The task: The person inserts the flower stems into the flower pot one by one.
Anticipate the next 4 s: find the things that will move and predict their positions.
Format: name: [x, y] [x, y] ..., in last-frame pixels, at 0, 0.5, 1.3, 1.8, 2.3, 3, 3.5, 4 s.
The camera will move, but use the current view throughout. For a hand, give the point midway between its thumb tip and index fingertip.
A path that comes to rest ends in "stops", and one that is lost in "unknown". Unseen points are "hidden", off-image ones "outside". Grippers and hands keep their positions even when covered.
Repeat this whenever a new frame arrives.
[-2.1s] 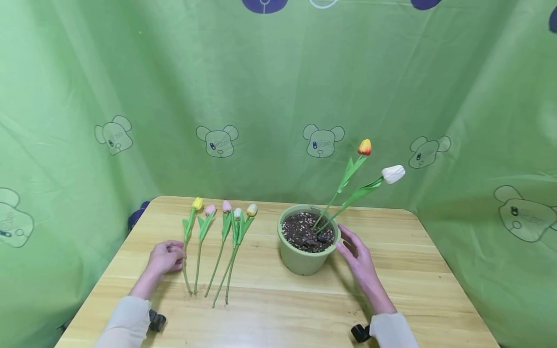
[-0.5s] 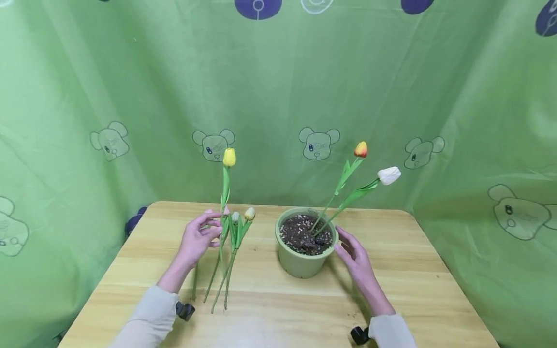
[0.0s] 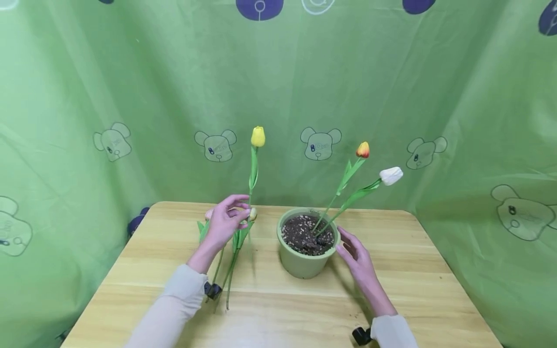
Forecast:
yellow tulip: [252, 189] [278, 170] [294, 164] [301, 171] [303, 175] [309, 178] stops
left hand: [264, 204] [289, 187] [307, 178] [312, 182] [314, 185] [317, 190] [317, 193] [316, 196]

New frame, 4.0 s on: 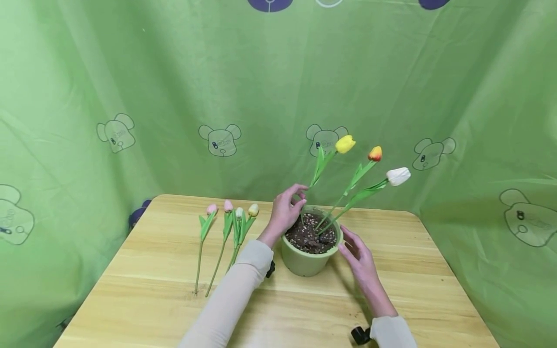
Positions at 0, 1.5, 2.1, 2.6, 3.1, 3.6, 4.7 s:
yellow tulip: [314, 181] [309, 178] [309, 179] [303, 178] stops
left hand: [320, 194] [318, 195] [318, 196] [316, 194] [312, 194] [293, 194] [215, 236]

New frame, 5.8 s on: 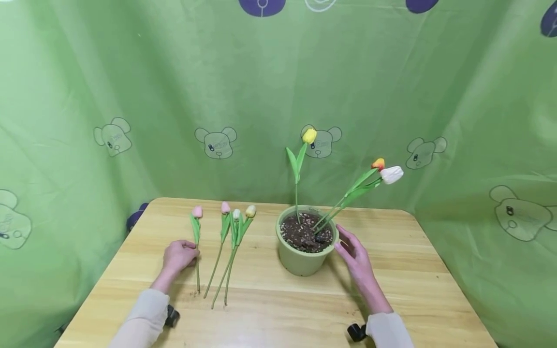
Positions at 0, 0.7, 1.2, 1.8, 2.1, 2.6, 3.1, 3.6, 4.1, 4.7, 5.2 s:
pink tulip: [197, 245] [194, 233] [200, 223] [209, 213] [214, 208] [232, 194] [256, 175] [269, 169] [277, 172] [279, 176] [281, 182]
left hand: [212, 249] [209, 241] [216, 231] [225, 222] [231, 218] [249, 206] [273, 187] [287, 181] [294, 183] [296, 188] [298, 193]

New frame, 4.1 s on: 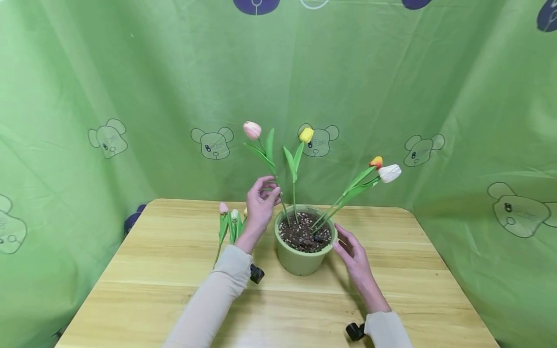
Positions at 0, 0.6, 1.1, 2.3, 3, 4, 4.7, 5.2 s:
pink tulip: [274, 172] [276, 176] [279, 182] [290, 189] [287, 187] [280, 185] stops
left hand: [292, 183] [294, 188] [296, 193] [303, 202] [301, 201] [274, 201] [228, 226] [226, 244]

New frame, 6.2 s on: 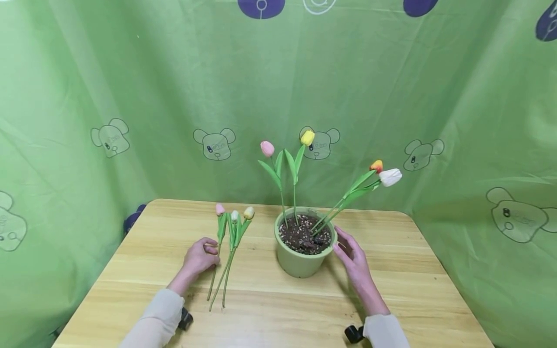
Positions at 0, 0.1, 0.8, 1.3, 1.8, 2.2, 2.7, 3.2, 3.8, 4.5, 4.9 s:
pink tulip: [219, 245] [218, 245] [210, 235] [214, 217] [222, 200] [240, 184] [270, 170] [291, 168] [299, 172] [305, 180] [308, 183]
left hand: [233, 251] [232, 251] [224, 241] [229, 229] [239, 216] [257, 204] [287, 190] [307, 188] [312, 192] [317, 198] [317, 201]

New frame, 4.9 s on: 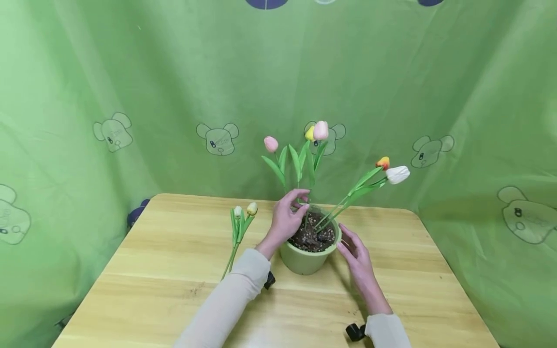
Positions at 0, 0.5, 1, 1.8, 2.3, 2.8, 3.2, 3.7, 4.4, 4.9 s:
left hand: [322, 198] [323, 202] [322, 204] [322, 207] [322, 208] [322, 205] [318, 206] [278, 207] [241, 237] [246, 252]

